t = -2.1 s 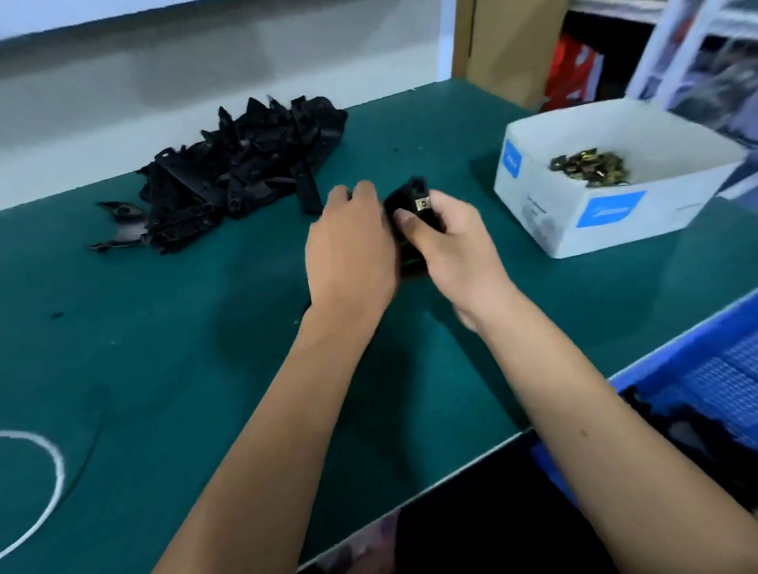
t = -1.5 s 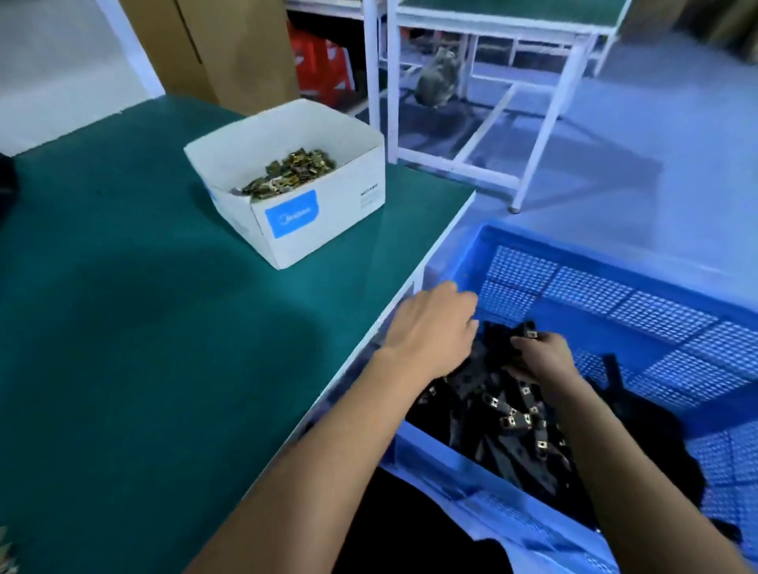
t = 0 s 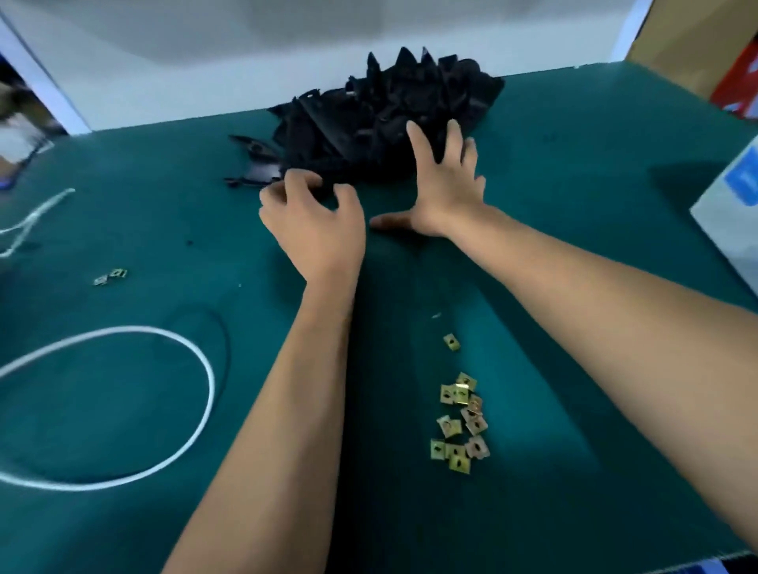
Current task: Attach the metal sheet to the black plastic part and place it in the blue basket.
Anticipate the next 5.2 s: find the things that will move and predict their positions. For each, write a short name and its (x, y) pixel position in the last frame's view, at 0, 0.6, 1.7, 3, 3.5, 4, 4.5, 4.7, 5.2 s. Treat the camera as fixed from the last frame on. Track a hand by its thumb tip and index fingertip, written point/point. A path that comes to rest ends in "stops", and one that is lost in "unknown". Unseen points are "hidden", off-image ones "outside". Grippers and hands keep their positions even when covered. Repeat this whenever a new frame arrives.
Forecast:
black plastic bracket: hidden hidden (408, 162) (385, 187) (358, 254) (374, 275) stops
small brass metal clip: (451, 342) (451, 342) (451, 342) (451, 342) (443, 337) (441, 282) (440, 228) stops
left hand: (336, 190)/(324, 187) (303, 184)/(300, 182) (377, 171)/(358, 140) (333, 156)/(337, 163) (375, 191)/(376, 214) (414, 217)/(412, 230) (424, 228)/(415, 240) stops
right hand: (366, 223)/(412, 124) (347, 208)/(357, 182) (457, 167)/(485, 171) (468, 188)/(471, 192) (438, 349)/(433, 330) (442, 230)/(440, 228) (443, 223)/(448, 225) stops

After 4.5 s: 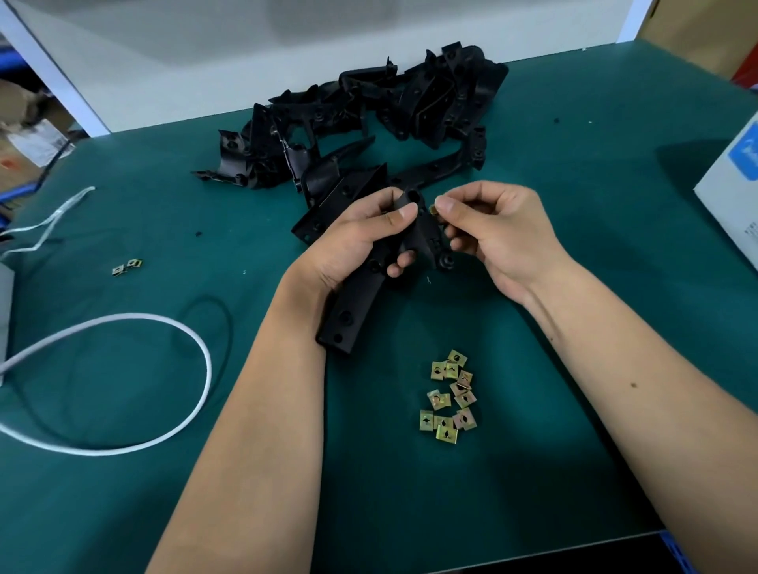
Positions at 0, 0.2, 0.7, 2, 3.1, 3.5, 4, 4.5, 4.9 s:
black plastic bracket: (372, 263) (374, 262) (373, 262) (361, 241) (358, 242) (364, 248) (358, 243) (361, 245) (366, 248)
small brass metal clip: (434, 211) (433, 211) (431, 208) (372, 163) (370, 177) (383, 186) (382, 184) (388, 187) (392, 189)
small brass metal clip: hidden hidden hidden hidden (433, 224) (437, 209) (424, 207) (424, 209) (426, 216)
left hand: (418, 211)/(410, 223) (420, 215)/(410, 225) (418, 212)/(413, 224) (364, 174)/(377, 173) (370, 174)/(381, 173) (384, 188)/(397, 167) (374, 192)/(387, 167) (379, 192)/(392, 168) (385, 197)/(400, 171)
right hand: (437, 207)/(442, 208) (438, 207)/(442, 207) (435, 206)/(438, 206) (434, 330)/(431, 317) (439, 230)/(424, 224) (439, 208)/(432, 195) (430, 213)/(425, 199) (431, 210)/(427, 200) (431, 217)/(425, 208)

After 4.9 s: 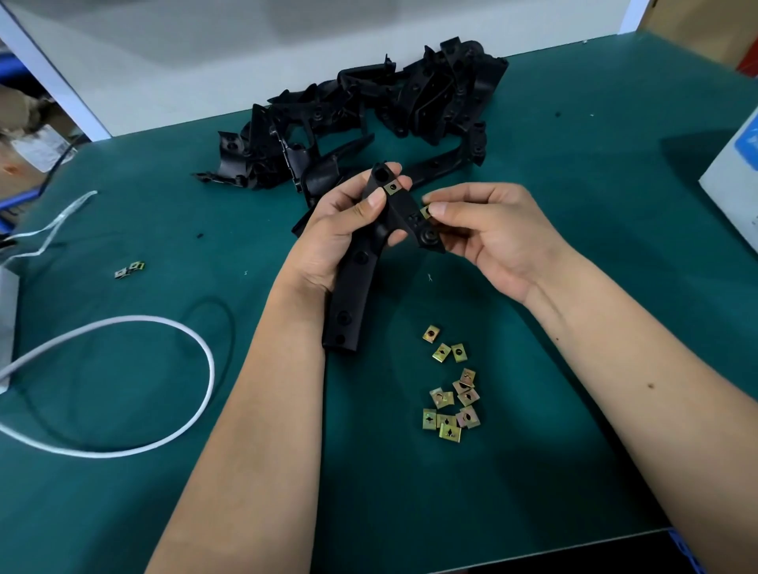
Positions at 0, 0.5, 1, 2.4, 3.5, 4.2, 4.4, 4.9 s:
black plastic bracket: (366, 246) (369, 247) (378, 245) outside hidden hidden hidden hidden
left hand: (384, 194)/(399, 168) (391, 200)/(405, 179) (390, 193)/(398, 175) outside outside (298, 220)/(290, 210) (284, 198)/(295, 210) (302, 164)/(326, 177)
right hand: (432, 214)/(425, 205) (430, 225)/(433, 208) (413, 216)/(419, 215) outside outside (351, 250)/(312, 178) (336, 237)/(321, 211) (354, 232)/(339, 221)

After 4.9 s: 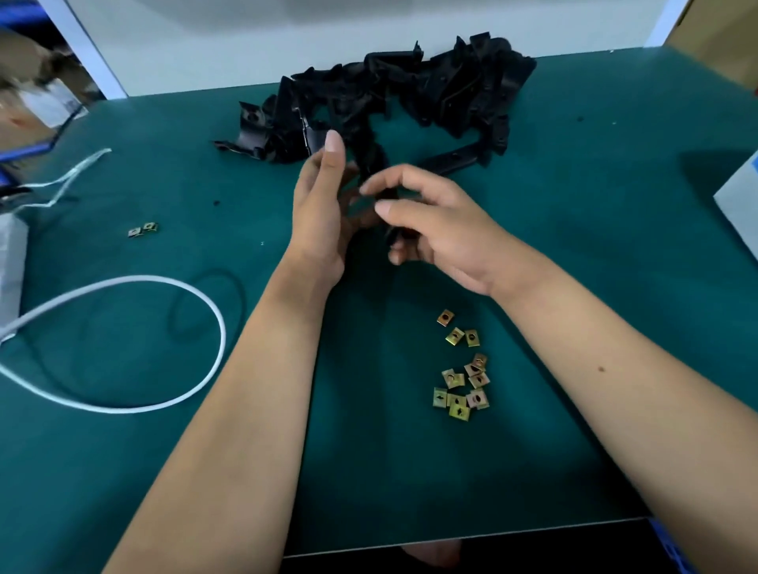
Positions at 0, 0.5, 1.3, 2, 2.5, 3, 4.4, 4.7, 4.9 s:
black plastic bracket: (361, 178) (354, 206) (351, 236) (366, 258) (367, 257) (368, 258) (348, 240) (350, 244) (352, 252)
small brass metal clip: (455, 336) (455, 336) (433, 299) (423, 204) (422, 204) (423, 207) (363, 176) (365, 178) (371, 183)
small brass metal clip: (445, 317) (445, 317) (445, 317) (445, 317) (445, 317) (445, 317) (447, 317) (437, 285) (432, 265)
left hand: (333, 138)/(351, 155) (355, 178)/(353, 184) (369, 171)/(373, 174) (399, 213)/(411, 193) (400, 217)/(411, 203) (403, 217)/(413, 206) (365, 188)/(362, 192) (380, 205)/(371, 189) (390, 222)/(386, 188)
right hand: (379, 210)/(365, 198) (395, 248)/(383, 221) (432, 305)/(427, 298) (431, 204)/(427, 198) (426, 208)/(425, 206) (431, 208)/(432, 201) (440, 329)/(431, 311) (425, 298)/(433, 290) (420, 233)/(428, 235)

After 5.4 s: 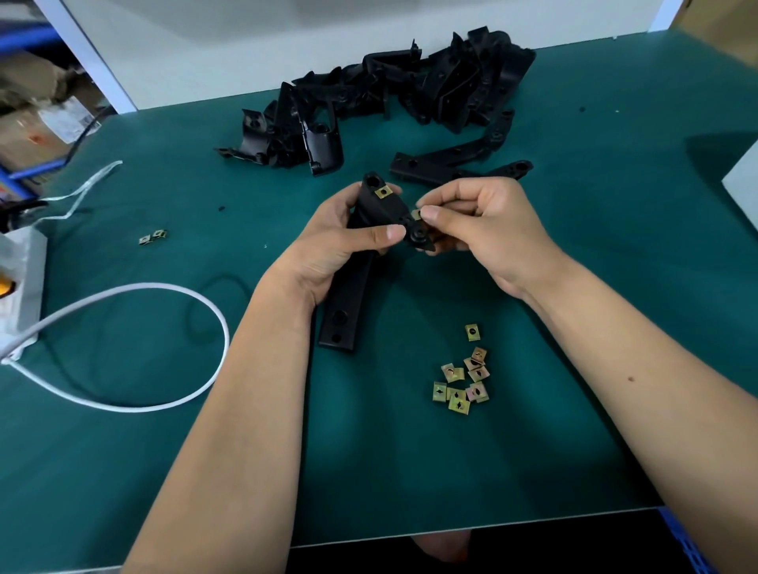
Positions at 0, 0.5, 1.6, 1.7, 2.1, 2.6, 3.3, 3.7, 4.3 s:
black plastic bracket: (358, 258) (360, 257) (361, 255) (359, 254) (367, 251) (371, 250) (669, 242) outside hidden
small brass metal clip: (384, 192) (387, 193) (389, 191) (388, 189) (393, 184) (400, 190) hidden hidden hidden
left hand: (401, 234)/(398, 196) (403, 237)/(401, 199) (401, 222)/(393, 210) (399, 219)/(390, 206) (388, 196)/(395, 183) (392, 198)/(396, 180) outside outside outside
right hand: (426, 213)/(421, 212) (421, 219)/(418, 214) (427, 209)/(413, 226) (430, 207)/(412, 224) (399, 226)/(413, 225) (403, 228)/(422, 231) outside outside outside

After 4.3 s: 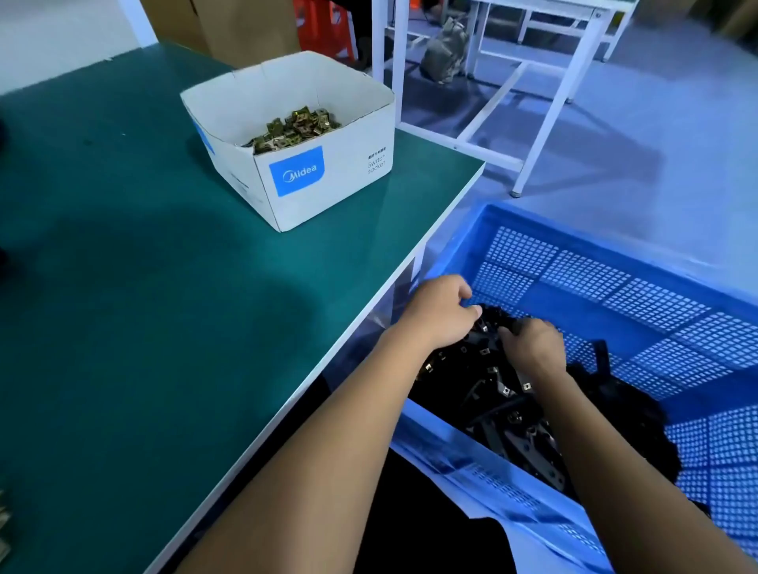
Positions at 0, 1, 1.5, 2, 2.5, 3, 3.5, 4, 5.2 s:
left hand: (476, 306)/(467, 298) outside outside outside outside outside outside outside outside
right hand: (501, 327)/(514, 342) outside outside outside outside outside outside outside outside

